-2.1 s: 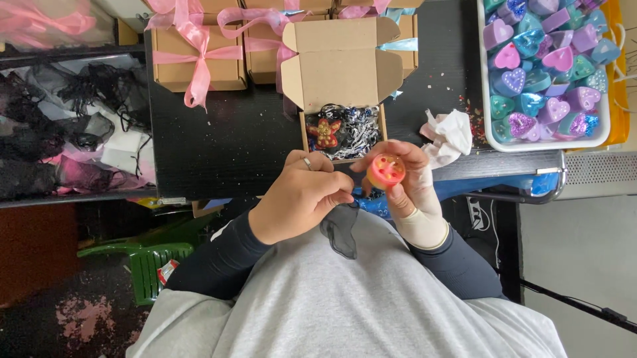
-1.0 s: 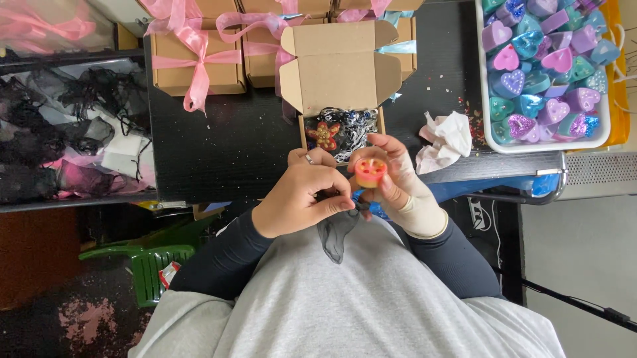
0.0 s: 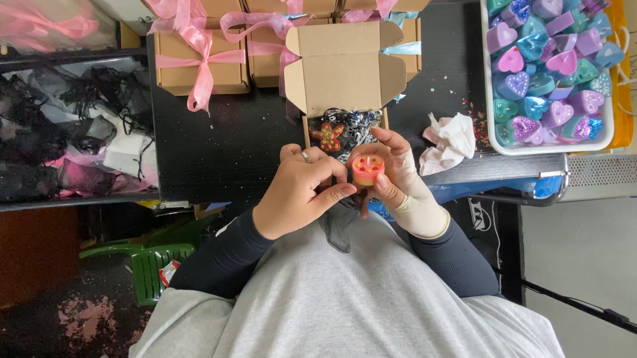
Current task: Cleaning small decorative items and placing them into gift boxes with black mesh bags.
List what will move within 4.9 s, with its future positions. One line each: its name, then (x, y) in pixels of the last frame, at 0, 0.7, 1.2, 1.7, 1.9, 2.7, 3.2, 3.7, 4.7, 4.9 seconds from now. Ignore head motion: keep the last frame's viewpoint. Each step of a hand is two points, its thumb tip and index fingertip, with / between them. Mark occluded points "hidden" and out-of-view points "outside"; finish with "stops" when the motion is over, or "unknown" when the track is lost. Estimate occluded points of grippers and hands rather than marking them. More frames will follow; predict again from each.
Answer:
round pink and orange candle: (367, 169) (403, 174) (370, 189) (379, 176) (383, 176) (378, 188) (373, 175) (352, 187) hidden hidden
black mesh bag: (339, 221) (358, 186) (345, 214) (346, 209) (344, 203) (350, 216) (354, 216) (340, 222) (353, 185) (356, 177)
left hand: (356, 193)/(339, 189) (345, 194)/(338, 195) (347, 185)/(342, 183) (347, 185)/(339, 186) (348, 182)/(335, 181) (350, 206)/(339, 194) (352, 215)/(345, 203) (354, 216)/(349, 211) (367, 190)/(365, 182) (366, 188)/(364, 170)
right hand: (378, 177)/(376, 130) (403, 191)/(424, 146) (377, 206)/(389, 161) (381, 192)/(400, 149) (390, 195)/(407, 146) (375, 212)/(387, 171) (373, 196)/(388, 154) (358, 204)/(363, 171) (352, 194)/(348, 173) (362, 191)/(361, 182)

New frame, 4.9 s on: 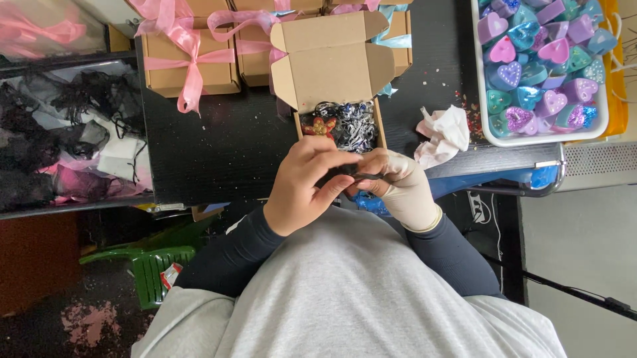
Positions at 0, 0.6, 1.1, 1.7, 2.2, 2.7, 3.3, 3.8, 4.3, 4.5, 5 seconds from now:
round pink and orange candle: hidden (337, 181) (336, 181) (342, 197) (342, 175) (336, 173) (336, 173) (332, 181) (340, 190) (342, 192) (386, 137)
black mesh bag: (348, 176) (357, 175) (358, 174) (362, 185) (355, 173) (348, 173) (348, 173) (347, 176) (334, 182) (331, 187) (389, 138)
left hand: (358, 186)/(355, 168) (356, 197)/(344, 156) (351, 201)/(341, 166) (349, 208)/(353, 181) (349, 220)/(331, 142) (321, 170)/(332, 154) (310, 169)/(322, 138) (343, 197)/(335, 160) (343, 194)/(337, 170) (345, 198)/(339, 173) (338, 183)/(316, 164)
right hand: (355, 189)/(354, 180) (385, 191)/(397, 181) (381, 190)/(397, 184) (372, 207)/(379, 136) (362, 184)/(357, 152) (349, 180)/(350, 155) (347, 188)/(349, 164) (357, 175)/(364, 152) (358, 195)/(355, 154) (343, 214)/(336, 167) (383, 149)/(396, 119)

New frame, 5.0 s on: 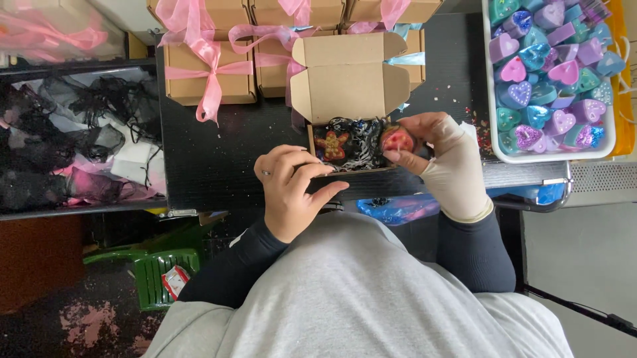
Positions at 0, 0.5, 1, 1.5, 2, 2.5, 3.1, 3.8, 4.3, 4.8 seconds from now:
round pink and orange candle: (397, 141) (364, 147) (364, 141) (359, 147) (361, 145) (362, 156) (368, 172) (368, 170) hidden hidden
black mesh bag: (400, 142) (364, 146) (361, 141) (357, 147) (361, 145) (362, 156) (368, 174) (368, 172) hidden hidden
cardboard gift box without ribbon: (348, 119) (348, 119) (348, 119) (348, 119) (348, 119) (348, 129) (358, 165) (359, 170) (366, 181) (371, 189)
left hand: (347, 185)/(327, 166) (325, 180)/(324, 181) (341, 160)/(332, 126) (342, 163)/(338, 133) (331, 170)/(307, 126) (336, 189)/(280, 112) (339, 208)/(313, 138) (337, 199)/(312, 137) (335, 194)/(323, 153) (354, 213)/(331, 167)
right hand: (393, 153)/(407, 124) (362, 158)/(366, 133) (365, 159)/(364, 127) (365, 159)/(363, 135) (382, 143)/(391, 128) (369, 174)/(414, 111) (391, 227)/(390, 130) (375, 217)/(398, 154) (371, 223)/(405, 166) (388, 220)/(408, 165)

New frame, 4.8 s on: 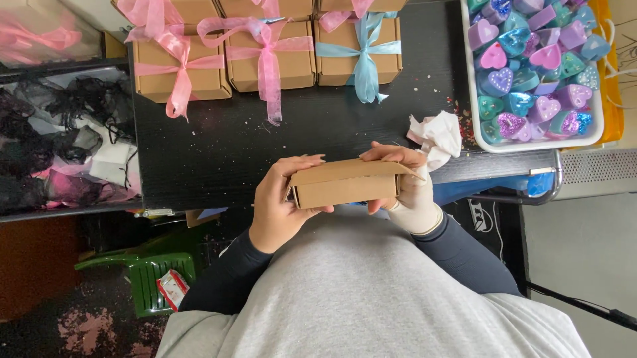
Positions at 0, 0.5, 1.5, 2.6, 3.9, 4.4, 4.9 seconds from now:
cardboard gift box without ribbon: (346, 184) (345, 171) (333, 165) (341, 135) (349, 127) stops
sheer pink ribbon: hidden hidden hidden hidden (413, 203) (391, 210) (357, 249)
left hand: (336, 209)/(310, 164) (329, 197)/(287, 146) (319, 206)/(302, 149) (328, 169)/(310, 111) (340, 170)/(308, 104) (338, 173)/(306, 106) (360, 220)/(368, 190)
right hand: (370, 216)/(390, 161) (363, 195)/(414, 128) (368, 181)/(369, 175) (400, 195)/(409, 197) (414, 205)/(418, 204) (405, 208)/(403, 199) (368, 214)/(359, 193)

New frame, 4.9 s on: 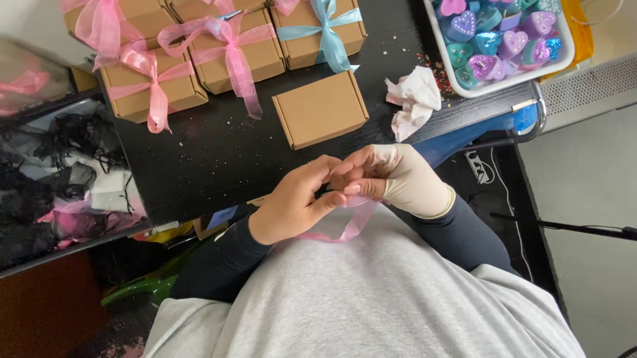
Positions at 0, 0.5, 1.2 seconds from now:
sheer pink ribbon: (350, 227) (360, 183) (229, 216)
left hand: (344, 197)/(347, 167) (268, 196)/(275, 179) (227, 203)/(229, 187)
right hand: (354, 191)/(340, 173) (430, 162)/(426, 139) (411, 168)/(398, 155)

